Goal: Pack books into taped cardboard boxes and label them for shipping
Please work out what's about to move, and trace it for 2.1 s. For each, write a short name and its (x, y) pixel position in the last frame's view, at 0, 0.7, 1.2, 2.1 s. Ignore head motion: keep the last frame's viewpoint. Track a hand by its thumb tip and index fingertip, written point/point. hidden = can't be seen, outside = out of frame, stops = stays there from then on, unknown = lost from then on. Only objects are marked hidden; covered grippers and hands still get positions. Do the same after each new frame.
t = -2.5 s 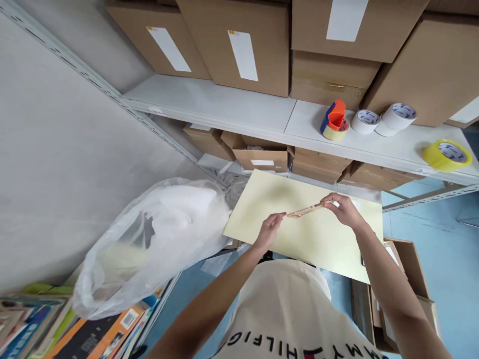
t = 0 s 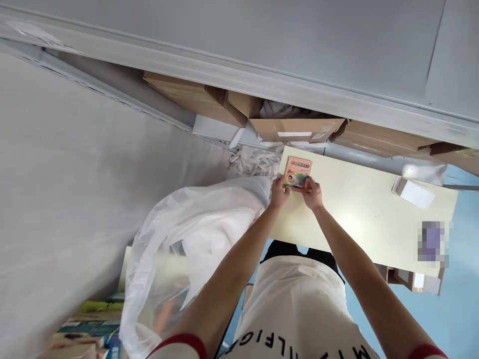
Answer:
orange and blue tape dispenser: outside outside outside (385, 225)
left hand: (286, 187)/(286, 174) (470, 158)/(473, 139) outside (394, 239)/(385, 228)
right hand: (304, 190)/(306, 179) outside outside (392, 242)/(391, 227)

